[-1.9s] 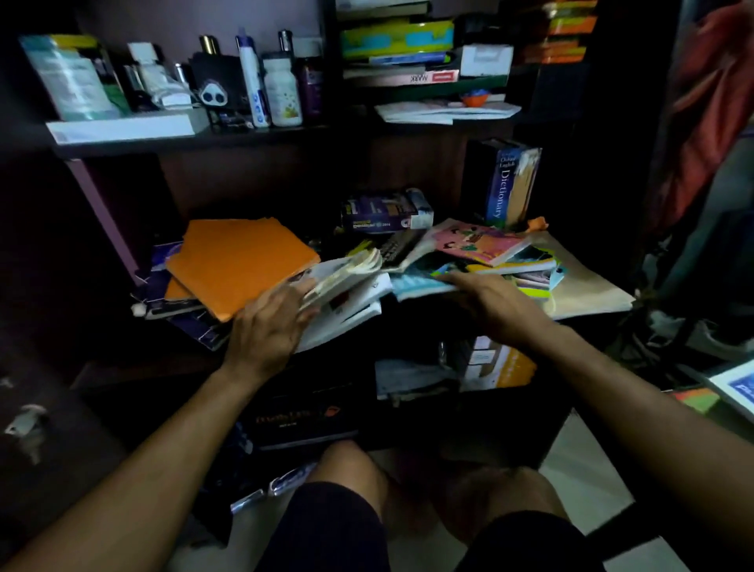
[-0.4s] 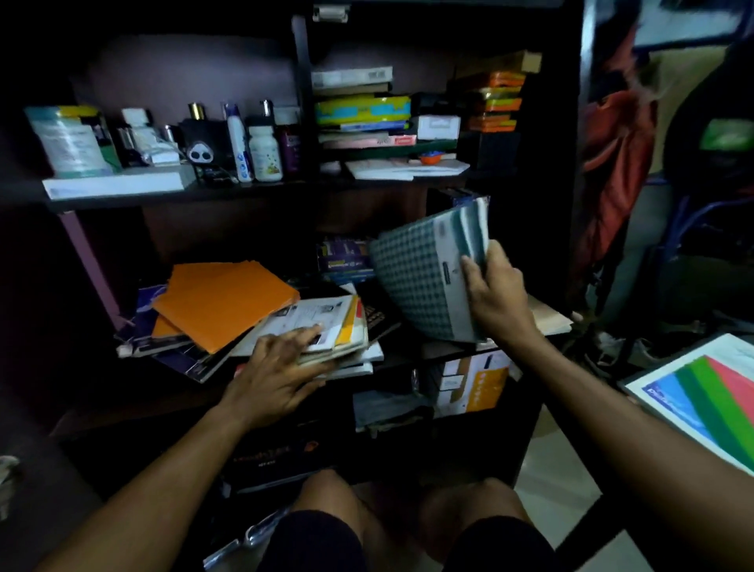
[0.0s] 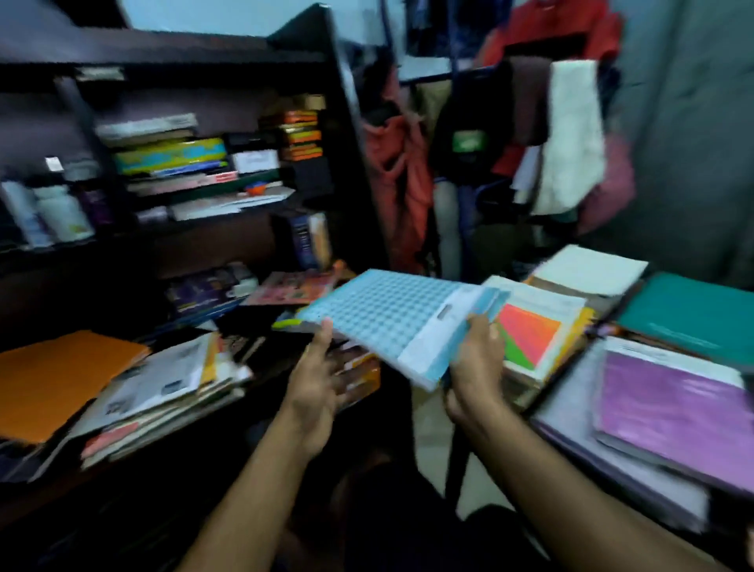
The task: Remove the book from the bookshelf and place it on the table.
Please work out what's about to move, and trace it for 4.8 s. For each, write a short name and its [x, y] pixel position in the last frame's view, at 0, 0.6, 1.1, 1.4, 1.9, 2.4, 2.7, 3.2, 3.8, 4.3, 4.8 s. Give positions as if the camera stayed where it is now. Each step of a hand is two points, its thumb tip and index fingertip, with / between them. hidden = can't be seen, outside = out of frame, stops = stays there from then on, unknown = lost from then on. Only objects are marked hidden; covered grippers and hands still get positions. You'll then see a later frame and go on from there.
blue checked notebook: [395, 318] [528, 280] [723, 273] [717, 294] [724, 312] [724, 312] [724, 312] hidden hidden hidden hidden
blue checked notebook: [405, 254] [556, 255] outside outside outside [593, 274] [601, 274] [588, 276] stops
stack of small notebooks with pink cartoon cover: [292, 288] [292, 288] [292, 288] [292, 288] [292, 288] [292, 288] [292, 288] [292, 288] [292, 288] [300, 279] [306, 278]
stack of brown-covered notebooks: [372, 305] [372, 305] [372, 305] [372, 305] [372, 305] [372, 305] [372, 305] [372, 305] [360, 283] [358, 288] [352, 298]
left hand: [339, 323]/[352, 328] [515, 267]/[499, 263] [576, 358]/[549, 326] [576, 357]/[550, 324] [570, 357]/[549, 321] [566, 359]/[548, 325] [565, 351]/[540, 325] [301, 364]/[283, 322] [312, 335]/[295, 288] [308, 337]/[292, 283] [305, 335]/[284, 281]
right hand: [466, 316]/[457, 307] [633, 286]/[621, 279] outside outside outside [586, 286]/[600, 287] [591, 282]/[610, 291] [332, 370]/[328, 351] [350, 302]/[365, 288] [352, 303]/[365, 280] [350, 303]/[361, 298]

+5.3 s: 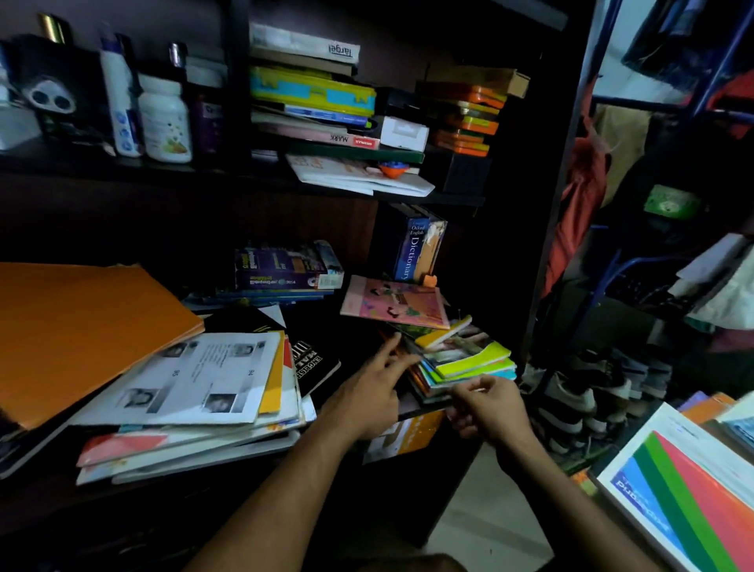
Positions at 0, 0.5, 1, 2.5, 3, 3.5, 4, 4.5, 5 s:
teal notebook with guitar cover: hidden hidden hidden hidden outside outside outside outside [218, 549]
stack of small notebooks with pink cartoon cover: [396, 304] [416, 305] stops
stack of brown-covered notebooks: [454, 383] [468, 396] stops
bundle of white papers and booklets: [194, 387] [194, 387] [194, 387] [234, 392] [243, 377] [233, 382] [226, 353] [235, 349] [182, 285]
black paperback dictionary: [304, 360] [304, 360] [304, 360] [304, 360] [304, 360] [304, 360] [304, 360] [282, 357] [272, 255]
left hand: [393, 389]/[419, 351] [369, 372]/[373, 325] [254, 301]/[241, 311] [221, 478]/[229, 373] [207, 415]/[270, 374] [241, 479]/[248, 412] [201, 417]/[246, 368] [198, 404]/[252, 363] [164, 316]/[194, 273]
right hand: [450, 388]/[455, 396] [395, 369]/[392, 332] [403, 384]/[400, 335] [349, 425]/[348, 388] [369, 513]/[371, 464] [371, 509]/[374, 459] [367, 522]/[370, 469] [357, 536]/[359, 479] [240, 470]/[226, 425]

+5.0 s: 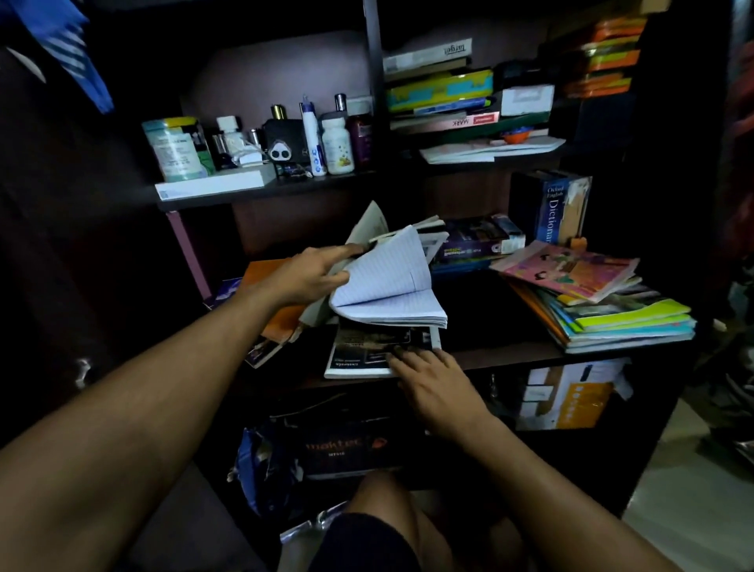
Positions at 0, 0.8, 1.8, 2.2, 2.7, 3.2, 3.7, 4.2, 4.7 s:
teal notebook with guitar cover: [379, 351] [468, 374] [465, 375] [454, 362] [439, 373] [441, 333] [475, 264] [639, 249] hidden
teal notebook with palace cover: hidden hidden hidden hidden hidden hidden [438, 280] [543, 281] outside
bundle of white papers and booklets: [353, 254] [389, 263] [420, 241] [433, 290] [418, 308] [422, 299] [413, 314] stops
black paperback dictionary: [412, 230] [445, 316] [452, 266] [463, 308] [510, 340] stops
left hand: [345, 274]/[360, 245] [373, 274]/[389, 243] [417, 263]/[415, 265] [427, 327]/[445, 299] [392, 351]/[374, 321] [402, 355]/[415, 321] [431, 291]/[422, 276] [583, 287]/[550, 237] outside
right hand: [399, 383]/[388, 354] [503, 402]/[488, 374] [494, 412]/[483, 368] [457, 402]/[449, 344] [464, 408]/[456, 360] [494, 343]/[471, 313] [540, 227]/[534, 221] [681, 209]/[684, 192] outside

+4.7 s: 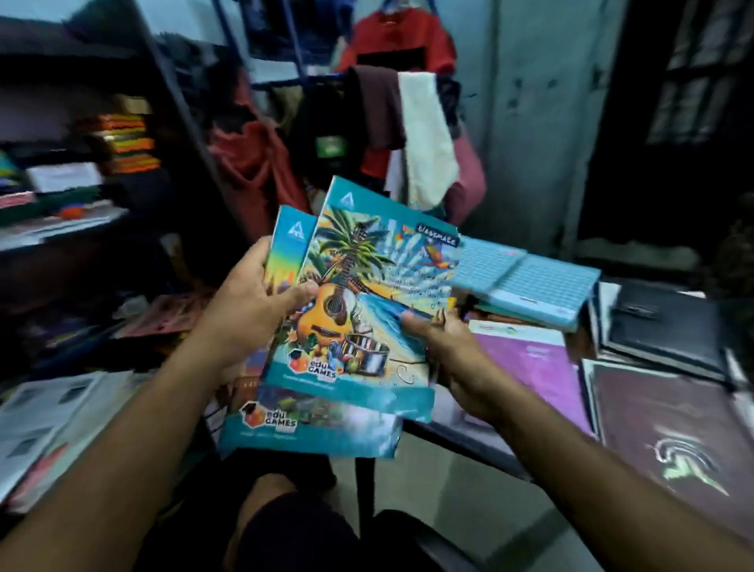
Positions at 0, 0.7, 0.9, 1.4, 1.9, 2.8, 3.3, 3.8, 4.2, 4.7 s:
teal notebook with guitar cover: [368, 301] [586, 345] [681, 410] [698, 428] hidden hidden hidden hidden hidden hidden
teal notebook with palace cover: [289, 354] [520, 367] [525, 378] [523, 377] hidden hidden hidden hidden hidden hidden
left hand: [315, 288]/[309, 256] [477, 360]/[475, 326] [479, 387]/[471, 345] [568, 449]/[552, 388] outside outside outside outside outside [28, 449]/[25, 412]
right hand: [402, 316]/[399, 311] [611, 350]/[610, 338] [706, 408]/[714, 398] [629, 411]/[631, 365] [87, 505]/[79, 464] outside outside outside outside outside

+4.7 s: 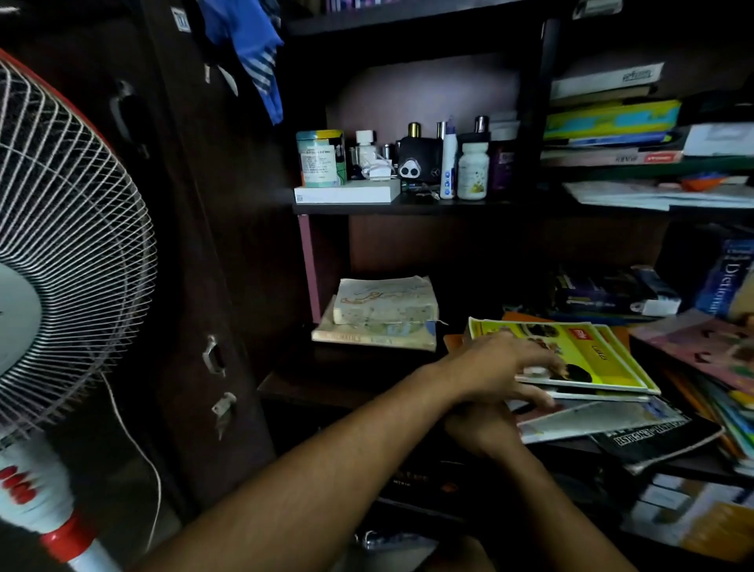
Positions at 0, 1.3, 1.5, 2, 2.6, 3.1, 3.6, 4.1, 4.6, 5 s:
stack of purple jellyfish notebooks: [560, 357] [557, 356] [557, 356] [557, 356] [557, 356] [552, 339] [742, 367] outside hidden outside
two thick worn white books: [379, 313] [388, 320] [390, 333] [383, 345] [347, 359] [490, 372] stops
left hand: [547, 397]/[558, 361] [410, 359]/[379, 336] [417, 372]/[381, 349] [407, 382]/[378, 336] [470, 392]/[447, 327] [507, 372]/[524, 339] [641, 392]/[628, 350] outside unknown
right hand: [437, 404]/[448, 388] [430, 381]/[437, 382] [430, 382]/[437, 383] [428, 390]/[435, 387] [488, 433]/[486, 419] [614, 520]/[604, 500] outside unknown

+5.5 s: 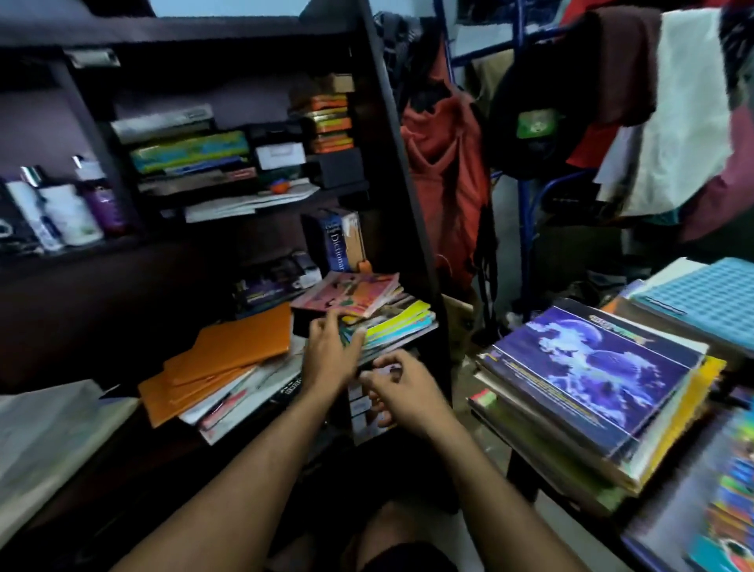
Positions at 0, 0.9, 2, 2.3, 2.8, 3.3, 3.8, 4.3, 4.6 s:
stack of small notebooks with pink cartoon cover: [349, 294] [365, 300] [368, 279] [395, 272] [736, 366] outside hidden hidden hidden
left hand: [364, 332]/[344, 316] [361, 306]/[343, 306] [366, 308]/[361, 286] [377, 308]/[362, 266] [701, 399]/[652, 311] outside [261, 383]/[250, 355] [223, 391]/[202, 363] [214, 391]/[197, 377]
right hand: [362, 376]/[372, 373] [375, 394]/[387, 347] [384, 272]/[412, 246] [392, 258]/[431, 237] outside outside [303, 421]/[315, 389] [245, 434]/[285, 372] [255, 413]/[287, 371]

